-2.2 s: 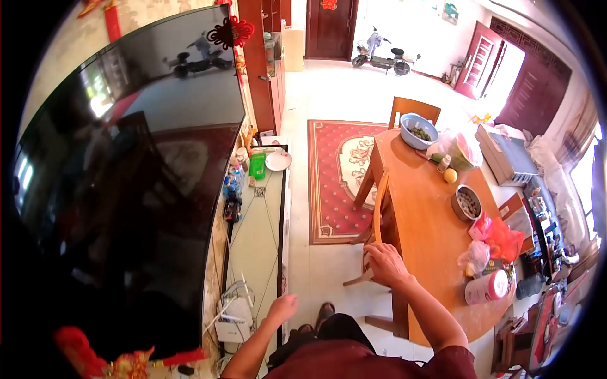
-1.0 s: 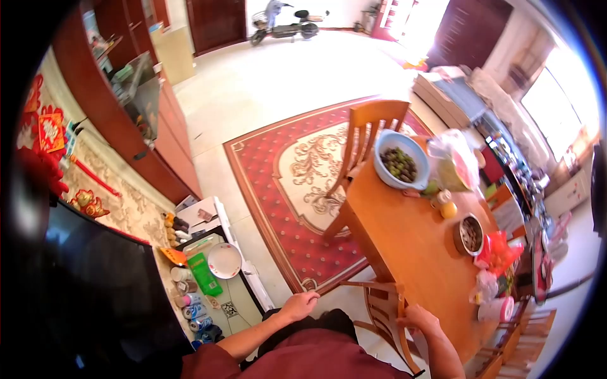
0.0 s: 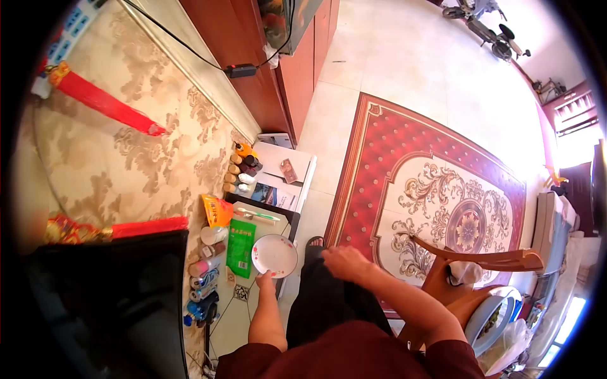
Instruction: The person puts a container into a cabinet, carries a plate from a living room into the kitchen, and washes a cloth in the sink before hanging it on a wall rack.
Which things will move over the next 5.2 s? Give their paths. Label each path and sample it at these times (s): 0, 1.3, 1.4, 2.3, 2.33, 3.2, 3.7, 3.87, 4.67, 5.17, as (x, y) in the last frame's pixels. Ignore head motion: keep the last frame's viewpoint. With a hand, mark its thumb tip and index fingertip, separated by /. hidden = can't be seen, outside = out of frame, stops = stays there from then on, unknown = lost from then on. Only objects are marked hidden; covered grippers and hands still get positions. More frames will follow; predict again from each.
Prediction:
white plate with red flowers: (274, 256) (437, 64) (427, 52) outside outside outside outside outside outside outside
left hand: (268, 269)/(265, 270) (421, 61)/(418, 63) (407, 48)/(404, 53) outside outside outside outside outside outside outside
right hand: (328, 262)/(330, 258) (457, 47)/(451, 60) (452, 36)/(444, 48) outside outside outside outside outside outside outside

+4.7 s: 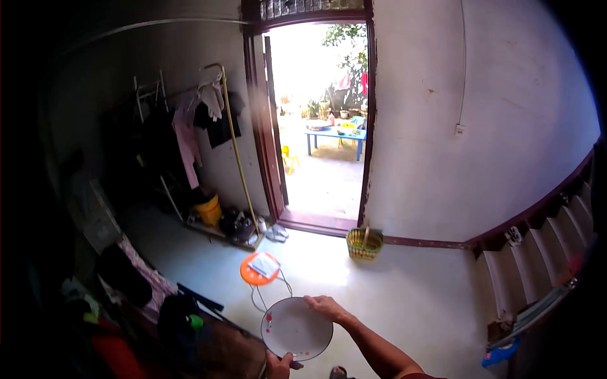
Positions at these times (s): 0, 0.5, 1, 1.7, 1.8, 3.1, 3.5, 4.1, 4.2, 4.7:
white plate with red flowers: (297, 329) (273, 235) (297, 174) (310, 134) (312, 129) (391, 120) (416, 127) (455, 138) (463, 142) (500, 160)
left hand: (291, 354)/(280, 341) (269, 243)/(255, 246) (292, 178)/(283, 179) (304, 135)/(302, 134) (305, 130)/(304, 130) (385, 120)/(386, 119) (415, 126)/(415, 126) (437, 132)/(437, 132) (442, 135)/(442, 135) (484, 148)/(485, 148)
right hand: (303, 298)/(305, 306) (278, 215)/(279, 225) (303, 163)/(304, 172) (317, 129)/(317, 135) (319, 124)/(319, 130) (398, 119)/(398, 123) (422, 126)/(421, 130) (461, 137)/(460, 140) (468, 140)/(468, 144) (505, 158)/(505, 161)

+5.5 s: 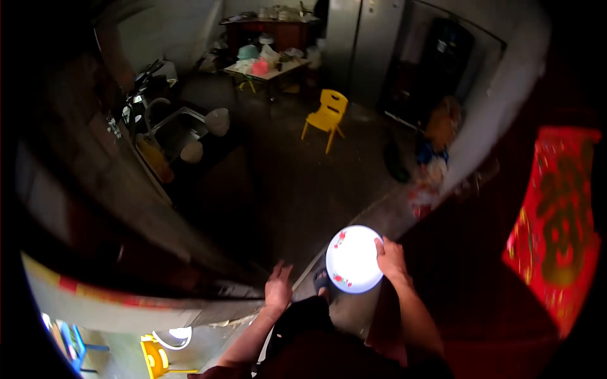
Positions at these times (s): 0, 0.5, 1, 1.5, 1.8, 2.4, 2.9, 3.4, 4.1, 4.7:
white plate with red flowers: (356, 259) (320, 147) (301, 90) (241, 76) (210, 81) (170, 112) (157, 119) (169, 109) (224, 56) (283, 64)
left hand: (285, 282)/(289, 266) (294, 172)/(294, 173) (301, 98)/(299, 101) (247, 86)/(246, 87) (217, 89)/(215, 91) (176, 118)/(176, 121) (164, 123)/(163, 128) (175, 114)/(176, 115) (224, 58)/(223, 60) (245, 63)/(246, 65)
right hand: (376, 239)/(380, 241) (334, 127)/(338, 136) (302, 79)/(304, 89) (258, 65)/(259, 71) (240, 65)/(238, 68) (213, 73)/(213, 76) (203, 80)/(205, 83) (197, 84)/(199, 88) (233, 59)/(232, 61) (283, 67)/(284, 67)

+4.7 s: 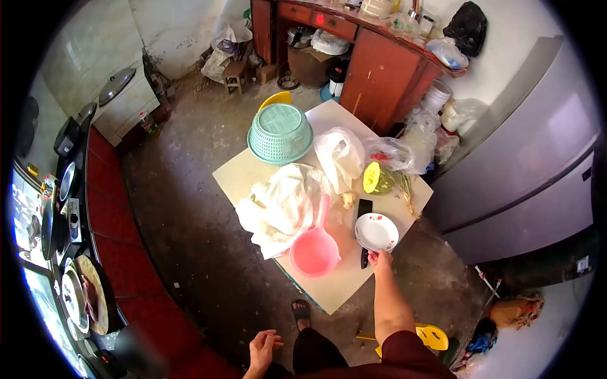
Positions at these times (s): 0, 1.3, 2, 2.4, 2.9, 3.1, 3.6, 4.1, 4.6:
white plate with red flowers: (377, 232) (366, 248) (366, 248) hidden hidden hidden hidden hidden hidden
red checkered cloth: (90, 297) (90, 297) (90, 297) (90, 297) (93, 302) (98, 312) outside outside outside
left hand: (271, 334)/(275, 332) outside outside outside outside outside unknown
right hand: (378, 249)/(377, 247) outside outside outside (96, 305)/(86, 298) (101, 318)/(101, 315) outside unknown

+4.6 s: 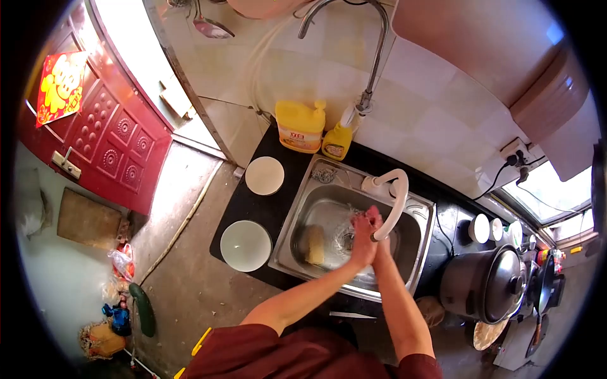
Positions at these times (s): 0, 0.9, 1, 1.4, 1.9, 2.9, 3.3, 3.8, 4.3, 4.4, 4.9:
red checkered cloth: (368, 219) (363, 238) (365, 238) (370, 239) (377, 240) (362, 228) (357, 222) (355, 235) (355, 239) (354, 238) (370, 232)
left hand: (372, 232)/(366, 215) (369, 225)/(365, 218) (374, 238)/(369, 225) (374, 240)/(373, 229) (368, 246)/(366, 230) (359, 237)/(363, 222) (357, 234)/(356, 229) (320, 133)/(327, 145) (321, 100)/(322, 112) (321, 101)/(323, 113) (365, 226)/(367, 215)
right hand: (375, 223)/(365, 214) (372, 235)/(366, 225) (376, 232)/(370, 222) (379, 232)/(367, 227) (384, 236)/(370, 235) (366, 243)/(369, 227) (368, 224)/(357, 222) (363, 229)/(358, 226) (362, 239)/(357, 228) (362, 238)/(357, 227) (374, 230)/(366, 218)

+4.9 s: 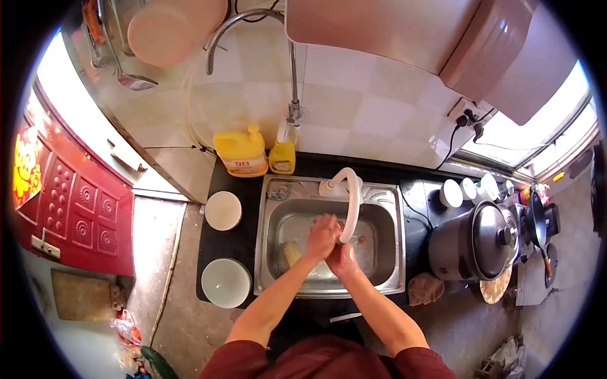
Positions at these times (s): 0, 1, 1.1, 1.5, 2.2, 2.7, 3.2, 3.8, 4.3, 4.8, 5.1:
red checkered cloth: (339, 235) (336, 236) (336, 236) (334, 243) (339, 253) (344, 251) (350, 250) (334, 250) (346, 247) (358, 244) (342, 242)
left hand: (332, 230)/(331, 219) (344, 237)/(339, 229) (338, 230)/(332, 220) (341, 229)/(332, 220) (362, 261)/(359, 249) (346, 242)/(339, 229) (346, 239)/(347, 239) (338, 232)/(332, 225) (351, 240)/(344, 226) (356, 250)/(350, 234) (339, 249)/(346, 225)
right hand: (340, 233)/(329, 224) (336, 240)/(328, 236) (338, 238)/(330, 235) (337, 242)/(331, 236) (351, 238)/(340, 240) (339, 238)/(333, 232) (352, 247)/(348, 242) (341, 241)/(332, 235) (349, 235)/(337, 233) (354, 230)/(343, 227) (339, 244)/(336, 237)

